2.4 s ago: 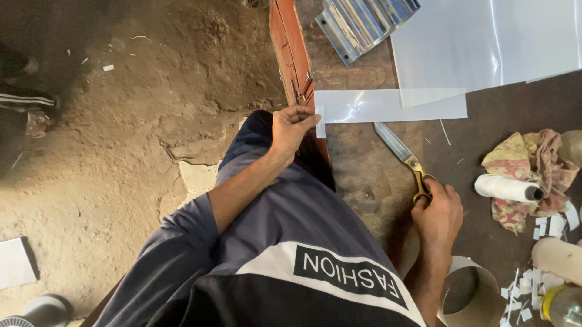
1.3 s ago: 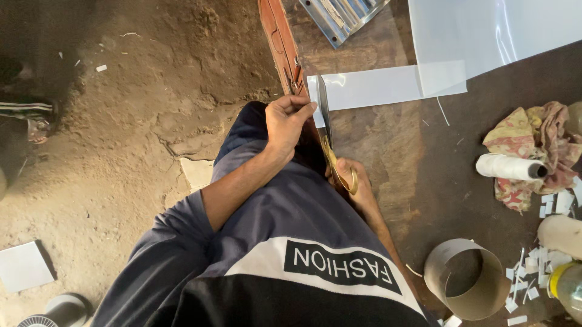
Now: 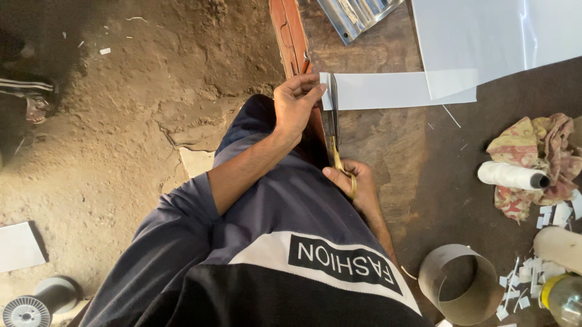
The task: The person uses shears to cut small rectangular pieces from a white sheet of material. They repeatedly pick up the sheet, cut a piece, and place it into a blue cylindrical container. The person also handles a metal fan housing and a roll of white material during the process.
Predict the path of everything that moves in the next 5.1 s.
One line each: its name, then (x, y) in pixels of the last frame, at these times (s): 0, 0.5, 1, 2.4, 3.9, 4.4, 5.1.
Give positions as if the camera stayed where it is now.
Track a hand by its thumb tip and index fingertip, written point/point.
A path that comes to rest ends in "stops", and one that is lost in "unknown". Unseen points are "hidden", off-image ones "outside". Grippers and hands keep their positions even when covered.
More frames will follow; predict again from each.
gold-handled shears: (334, 141) (333, 142) (336, 138) (401, 88) (390, 96) (388, 116) (383, 125)
long white plastic strip: (398, 90) (398, 91) (402, 96) (428, 93) stops
small white template piece: (326, 95) (326, 95) (330, 98) (347, 129) (348, 132) (325, 128) (341, 121)
small white cut rectangle: hidden hidden hidden (349, 108) (353, 120) (337, 118) hidden
left hand: (323, 86)/(321, 77) (323, 87)/(320, 78) (326, 91)/(325, 83) (349, 116)/(348, 97) (355, 119)/(357, 109) (336, 120)/(333, 115) (352, 110)/(344, 108)
right hand: (327, 171)/(329, 175) (325, 172)/(329, 177) (326, 165)/(331, 175) (356, 130)/(366, 121) (353, 132)/(360, 126) (357, 153)/(362, 146) (358, 159)/(362, 155)

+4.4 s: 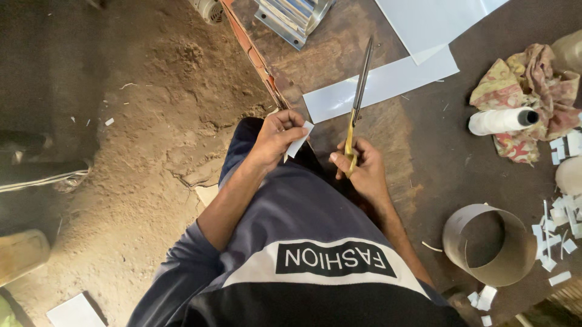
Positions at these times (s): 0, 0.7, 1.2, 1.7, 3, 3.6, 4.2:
gold-handled shears: (354, 114) (353, 123) (347, 147) (337, 151) (319, 153) (316, 149) (314, 150)
long white plastic strip: (381, 84) (381, 84) (381, 89) (369, 95) (363, 86) (362, 91) (359, 92)
small white template piece: (298, 141) (313, 130) (298, 144) (306, 136) (304, 119) (303, 122) (302, 124)
left hand: (306, 131)/(302, 127) (320, 117)/(313, 117) (300, 138)/(306, 117) (303, 133)/(299, 130) (298, 113)/(293, 103) stops
right hand: (334, 156)/(339, 148) (338, 161)/(341, 156) (342, 184)/(342, 181) (331, 186)/(333, 185) (340, 174)/(327, 190) (331, 169)/(323, 185) (330, 170)/(321, 183)

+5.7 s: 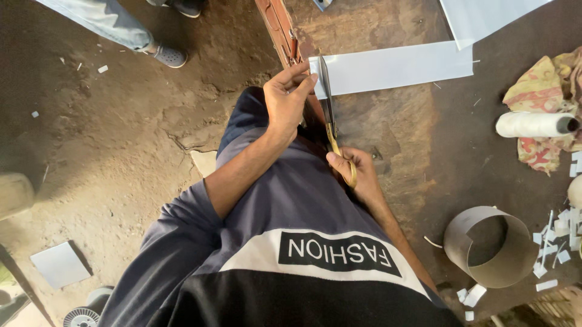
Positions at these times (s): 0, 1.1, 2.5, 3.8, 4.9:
gold-handled shears: (329, 125) (330, 126) (389, 148) (371, 133) (355, 153)
long white plastic strip: (392, 68) (393, 75) (430, 99) (378, 85) (404, 67)
small white template piece: (319, 84) (319, 86) (441, 154) (300, 115) (331, 94)
small white cut rectangle: hidden hidden (447, 138) (419, 157) (419, 157)
left hand: (314, 77)/(311, 64) (315, 79)/(313, 67) (463, 133)/(466, 129) (298, 106)/(297, 103) (328, 81)/(325, 75)
right hand: (330, 155)/(335, 170) (324, 158)/(330, 168) (376, 184)/(379, 192) (362, 161)/(367, 171) (379, 185)/(358, 190)

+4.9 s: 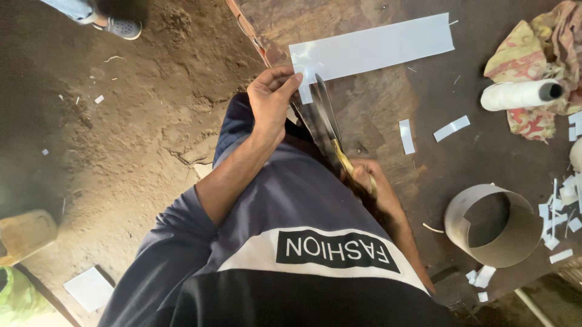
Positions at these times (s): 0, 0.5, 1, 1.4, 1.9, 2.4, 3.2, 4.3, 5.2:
gold-handled shears: (336, 144) (316, 127) (317, 125) (317, 125) (317, 128) (316, 123) (316, 125) (398, 145) (485, 172)
long white plastic strip: (373, 50) (370, 48) (373, 53) (373, 52) (371, 56) (374, 62) (377, 64) (463, 129) (463, 129)
left hand: (298, 76)/(295, 70) (299, 79)/(295, 73) (301, 82)/(298, 78) (301, 83)/(299, 78) (296, 70)/(291, 60) (299, 74)/(296, 65) (300, 77)/(296, 68) (386, 158)/(398, 142) (404, 175)/(407, 166)
right hand: (361, 172)/(346, 180) (335, 151)/(327, 165) (318, 156)/(329, 167) (315, 159)/(328, 168) (315, 159)/(326, 168) (320, 147)/(325, 162) (314, 154)/(323, 165) (357, 175)/(361, 185) (425, 206)/(442, 190)

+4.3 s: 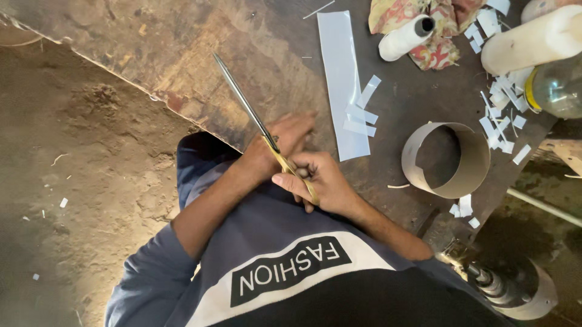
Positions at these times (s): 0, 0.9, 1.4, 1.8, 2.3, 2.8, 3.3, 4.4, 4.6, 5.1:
gold-handled shears: (274, 148) (355, 137) (355, 137) (355, 137) (355, 137) (355, 137) hidden (234, 160) (232, 162) (237, 159)
long white plastic strip: (343, 84) (343, 84) (368, 97) (305, 104) (332, 85) (304, 62) (214, 61) (209, 79) (209, 79) (213, 84)
cardboard-colored ring: (446, 160) (446, 160) (469, 149) (433, 101) (419, 99) stops
small white template piece: hidden hidden hidden hidden (291, 143) (240, 166) (200, 148) (184, 157) (198, 148) (199, 143)
left hand: (305, 145)/(308, 126) (320, 157)/(319, 148) (369, 144)/(380, 140) (304, 162)/(304, 156) (296, 137)/(299, 133) (244, 155)/(247, 152) (198, 133)/(198, 132) (179, 146)/(181, 142) (189, 140)/(187, 136) (186, 135)/(182, 133)
right hand: (275, 181)/(286, 187) (356, 173)/(363, 152) (440, 167)/(444, 157) (402, 143)/(410, 119) (317, 137)/(347, 99) (285, 87)/(306, 65) (231, 101)/(244, 60) (259, 167)/(273, 176) (257, 167)/(271, 176) (268, 162)/(277, 175)

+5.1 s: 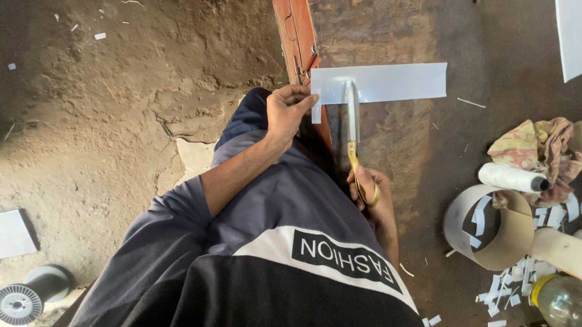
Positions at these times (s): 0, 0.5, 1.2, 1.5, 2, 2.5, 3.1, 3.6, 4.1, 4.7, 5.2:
gold-handled shears: (352, 147) (339, 156) (332, 136) (332, 135) (331, 136) (332, 138) (332, 137) (333, 136) (331, 136) (378, 107) (378, 107)
long white plastic strip: (379, 83) (382, 80) (386, 82) (385, 80) (387, 78) (385, 84) (386, 89) (390, 89) (391, 90) (400, 77) (400, 77)
small white template piece: (316, 109) (320, 102) (325, 107) (325, 106) (326, 107) (323, 96) (325, 100) (324, 99) (325, 98) (362, 154) (342, 125)
small white cut rectangle: hidden hidden hidden hidden hidden hidden hidden hidden hidden (386, 146) (489, 198)
left hand: (315, 95)/(312, 91) (318, 90)/(314, 88) (322, 93)/(319, 92) (322, 93)/(320, 92) (322, 93)/(320, 92) (321, 81)/(318, 73) (322, 88)/(319, 78) (321, 85)/(318, 76) (322, 85)/(320, 77) (368, 143)/(377, 126) (338, 123)/(346, 113)
right hand: (361, 169)/(350, 183) (356, 177)/(345, 189) (338, 155)/(333, 173) (327, 159)/(334, 175) (324, 163)/(330, 173) (324, 166)/(328, 174) (326, 159)/(332, 173) (324, 163)/(328, 172) (323, 163)/(329, 174) (384, 156)/(389, 143) (470, 180)/(488, 171)

